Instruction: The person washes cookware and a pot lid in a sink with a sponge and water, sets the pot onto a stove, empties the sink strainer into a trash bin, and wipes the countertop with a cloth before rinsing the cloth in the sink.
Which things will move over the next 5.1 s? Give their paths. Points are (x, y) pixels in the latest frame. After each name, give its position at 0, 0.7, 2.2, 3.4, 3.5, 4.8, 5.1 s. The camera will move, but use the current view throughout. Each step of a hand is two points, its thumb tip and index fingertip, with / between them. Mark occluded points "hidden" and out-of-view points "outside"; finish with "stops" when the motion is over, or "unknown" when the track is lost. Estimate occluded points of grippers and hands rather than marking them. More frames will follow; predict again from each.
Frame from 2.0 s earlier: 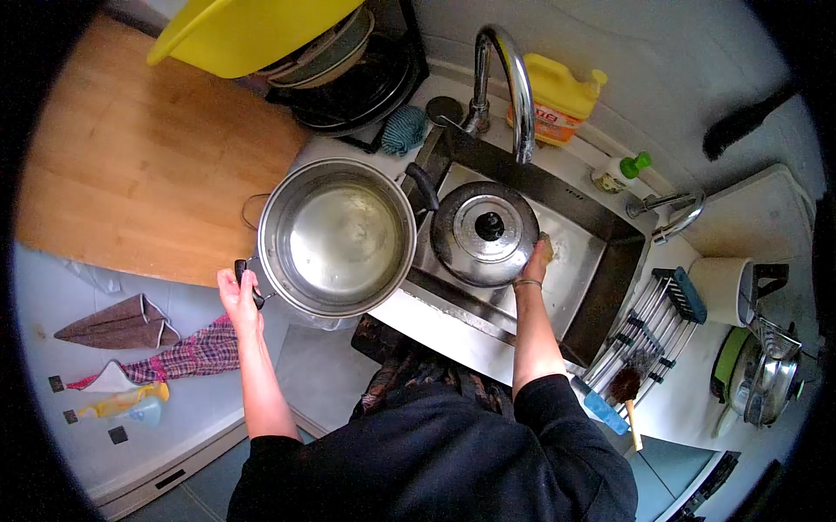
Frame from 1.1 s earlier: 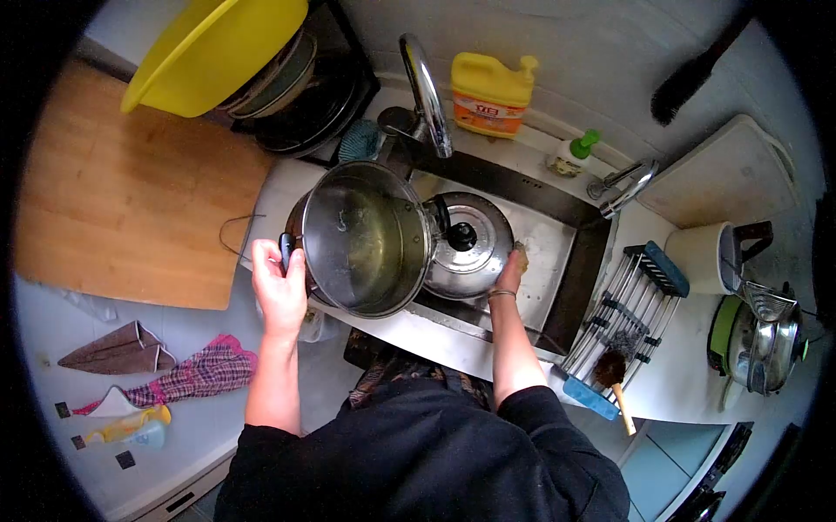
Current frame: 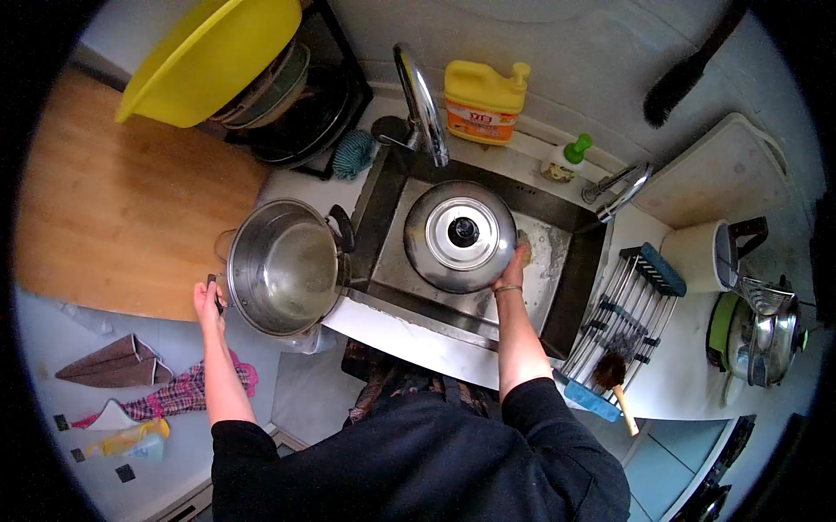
steel pot lid with black knob: (460, 236) (450, 240) (454, 241) (439, 248) (439, 245) (450, 241) (444, 238)
tan dish sponge: (524, 247) (523, 236) (410, 242) (487, 236) (449, 263) (412, 231) (450, 206)
left hand: (210, 281)/(205, 290) (378, 251)/(397, 251) (397, 232)/(418, 241) (379, 231)/(404, 236) (384, 235)/(408, 241) (395, 232)/(416, 236) (391, 234)/(409, 238)
right hand: (524, 245)/(501, 237) (529, 241)/(496, 233) (411, 249)/(415, 229) (487, 241)/(489, 223) (455, 273)/(460, 247) (414, 236)/(408, 220) (446, 204)/(447, 193)

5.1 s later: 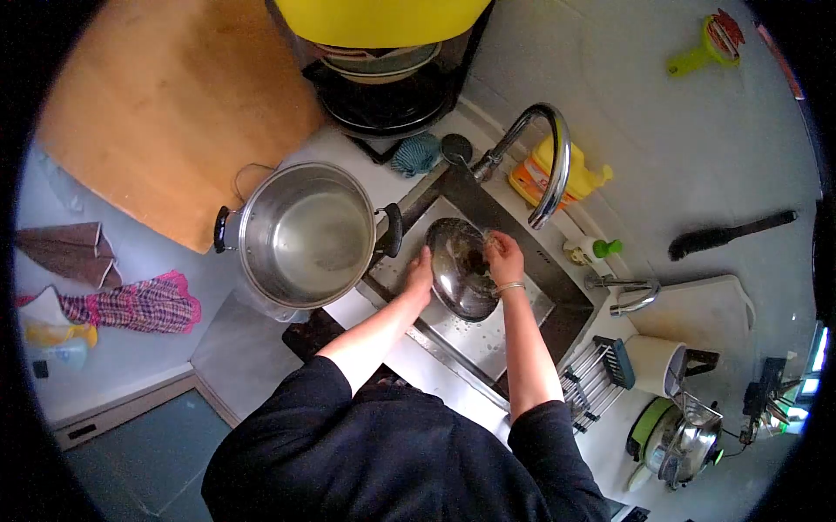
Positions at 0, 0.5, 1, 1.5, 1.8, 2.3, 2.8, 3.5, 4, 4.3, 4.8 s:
steel pot with black handles: (307, 235) (307, 235) (307, 235) (307, 235) (307, 235) (307, 235) (329, 226) (415, 257) (458, 281) (467, 282) (515, 321)
steel pot lid with black knob: (462, 269) (458, 282) stops
tan dish sponge: (490, 248) (502, 260) (475, 279) (468, 277) (473, 284) (411, 269) (419, 279) hidden hidden hidden hidden
left hand: (423, 247)/(433, 256) (430, 245)/(431, 261) (445, 271)/(442, 262) (436, 278)/(439, 273) (450, 269)/(446, 288) (208, 232)/(213, 234) (229, 180)/(241, 191) (398, 194)/(400, 214) (457, 248)/(452, 259) (523, 299)/(511, 305) (546, 301)/(533, 292)
right hand: (488, 245)/(491, 235) (507, 247)/(506, 243) (486, 262)/(480, 262) (481, 255)/(471, 255) (486, 266)/(481, 271) (409, 242)/(408, 241) (425, 256)/(417, 264) (431, 333)/(435, 331) (443, 336)/(444, 336) (436, 335)/(437, 332) (442, 340)/(441, 343)

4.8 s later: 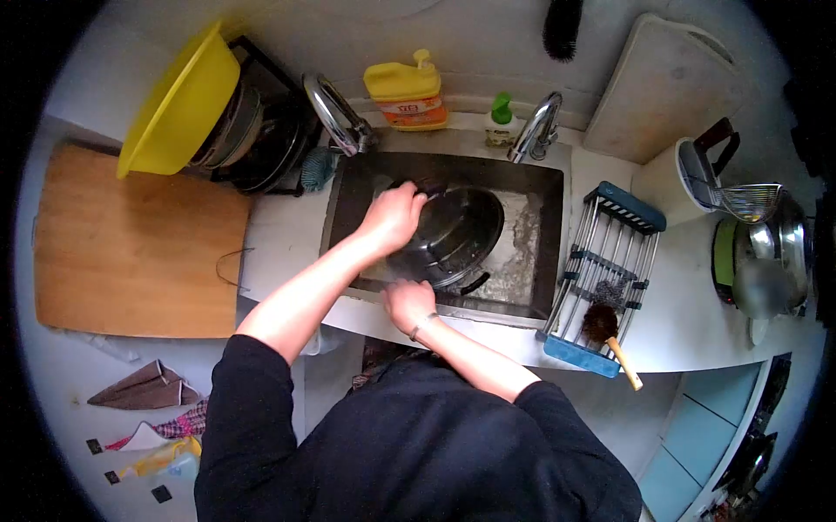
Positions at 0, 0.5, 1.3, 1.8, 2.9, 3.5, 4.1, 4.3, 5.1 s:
steel pot with black handles: (447, 236) (431, 236) (248, 272) (258, 273) stops
steel pot lid with black knob: (437, 239) (437, 239) (437, 239) (434, 240) (431, 211) (419, 220) (421, 211) stops
tan dish sponge: hidden (517, 282) (471, 260) (433, 233) (444, 241) (489, 227) hidden hidden hidden
left hand: (423, 198)/(412, 200) (388, 200)/(397, 215) (199, 326)/(207, 318) (235, 348)/(253, 343) (358, 193)/(368, 184) (358, 226)/(365, 222) (359, 225)/(370, 225) (360, 220)/(373, 220) (358, 221)/(377, 223)
right hand: (389, 291)/(397, 295) (525, 260)/(531, 257) (471, 239)/(475, 237) (427, 243)/(426, 228) (432, 212)/(431, 205) (483, 199)/(486, 196) (332, 173)/(327, 156) (366, 178)/(373, 158) (409, 212)/(407, 205)

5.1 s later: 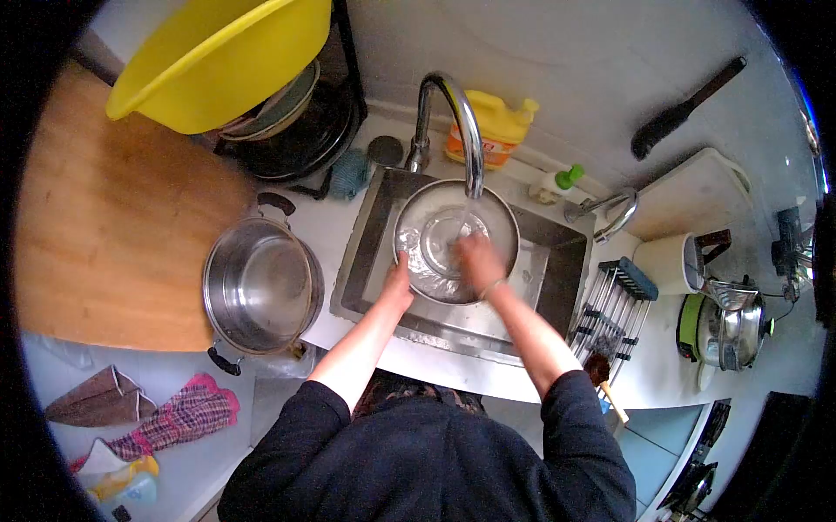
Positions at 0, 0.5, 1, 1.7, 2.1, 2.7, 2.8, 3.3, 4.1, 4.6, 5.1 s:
steel pot lid with black knob: (456, 243) (441, 243) (436, 241) (458, 248) (442, 239) (442, 248) (449, 239) (438, 235) (413, 252) (384, 258) (396, 260)
tan dish sponge: hidden hidden hidden hidden hidden hidden hidden hidden hidden (438, 245) (473, 255)
left hand: (402, 249)/(414, 253) (385, 235)/(398, 242) (396, 244)/(404, 248) (465, 248)/(445, 228) (471, 258)/(467, 227) (452, 201)/(446, 194) (443, 201)/(432, 196) (417, 208)/(408, 199) (346, 238)/(364, 244) (322, 268)/(337, 288) (331, 260)/(346, 278)
right hand: (464, 254)/(462, 246) (444, 301)/(442, 292) (469, 284)/(465, 279) (475, 237)/(474, 235) (501, 230)/(479, 233) (493, 235)/(470, 237) (500, 229)/(479, 229) (496, 218)/(473, 222) (471, 236)/(465, 236) (445, 234)/(441, 236) (469, 246)/(473, 250)

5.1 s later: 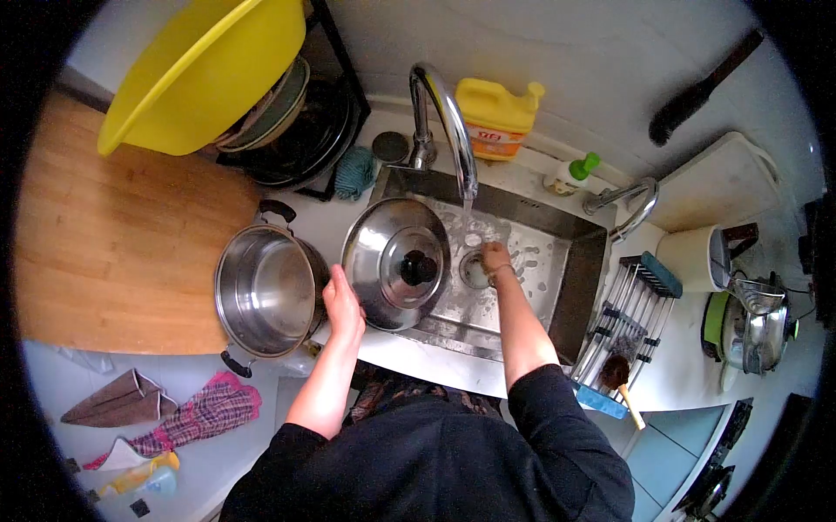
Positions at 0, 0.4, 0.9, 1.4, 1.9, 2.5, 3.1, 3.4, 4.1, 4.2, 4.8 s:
steel pot lid with black knob: (397, 264) (472, 244) (463, 245) (468, 254) (471, 259) (448, 257) (482, 229) (436, 239) (466, 244) (460, 237) (462, 256)
tan dish sponge: (487, 252) (529, 298) (528, 305) (519, 313) (511, 311) (499, 302) (531, 281) (461, 296) (522, 292) (511, 292) (508, 310)
left hand: (331, 266)/(348, 283) (402, 229)/(424, 232) (406, 209)/(421, 219) (484, 283)/(480, 272) (433, 262)/(422, 243) (408, 268)/(403, 253) (430, 231)/(430, 231) (413, 244)/(397, 214) (410, 241)/(414, 244) (405, 231)/(409, 230) (391, 191)/(395, 188)
right hand: (483, 242)/(487, 246) (534, 276)/(528, 286) (533, 282)/(527, 288) (523, 279)/(510, 296) (510, 283)/(510, 291) (491, 276)/(490, 281) (529, 256)/(531, 255) (458, 270)/(463, 273) (518, 265)/(525, 267) (506, 266)/(511, 268) (501, 283)/(503, 287)

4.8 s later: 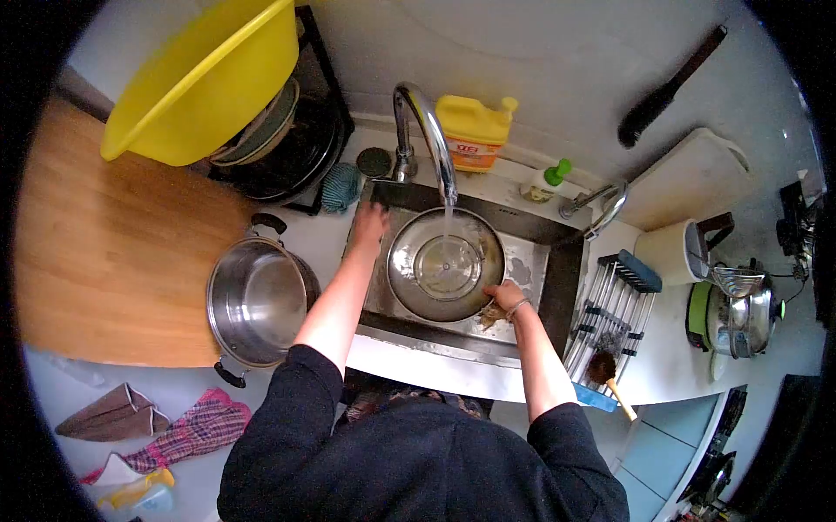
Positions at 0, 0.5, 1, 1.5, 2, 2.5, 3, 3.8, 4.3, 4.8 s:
steel pot lid with black knob: (445, 264) (476, 255) (444, 255) (421, 269) (434, 282) (436, 298) (449, 314) (570, 369) (692, 386) (668, 365)
tan dish sponge: (492, 315) (495, 311) (497, 307) (541, 317) (593, 323) (592, 351) stops
left hand: (375, 204)/(379, 202) (385, 182)/(359, 167) (416, 276)/(424, 280) (408, 294)/(424, 307) (415, 304)/(423, 315) (428, 310)/(444, 317) (453, 331)/(467, 303) (426, 305)/(430, 305) (477, 337)/(476, 333) (497, 357)/(487, 339)
right hand: (484, 287)/(486, 291) (512, 286)/(518, 289) (495, 306)/(505, 295) (549, 327)/(559, 309) (590, 329)/(603, 319) (462, 339)/(479, 310) (467, 345)/(490, 325) (577, 390)/(587, 371) (683, 404)/(683, 392) (662, 373)/(660, 365)

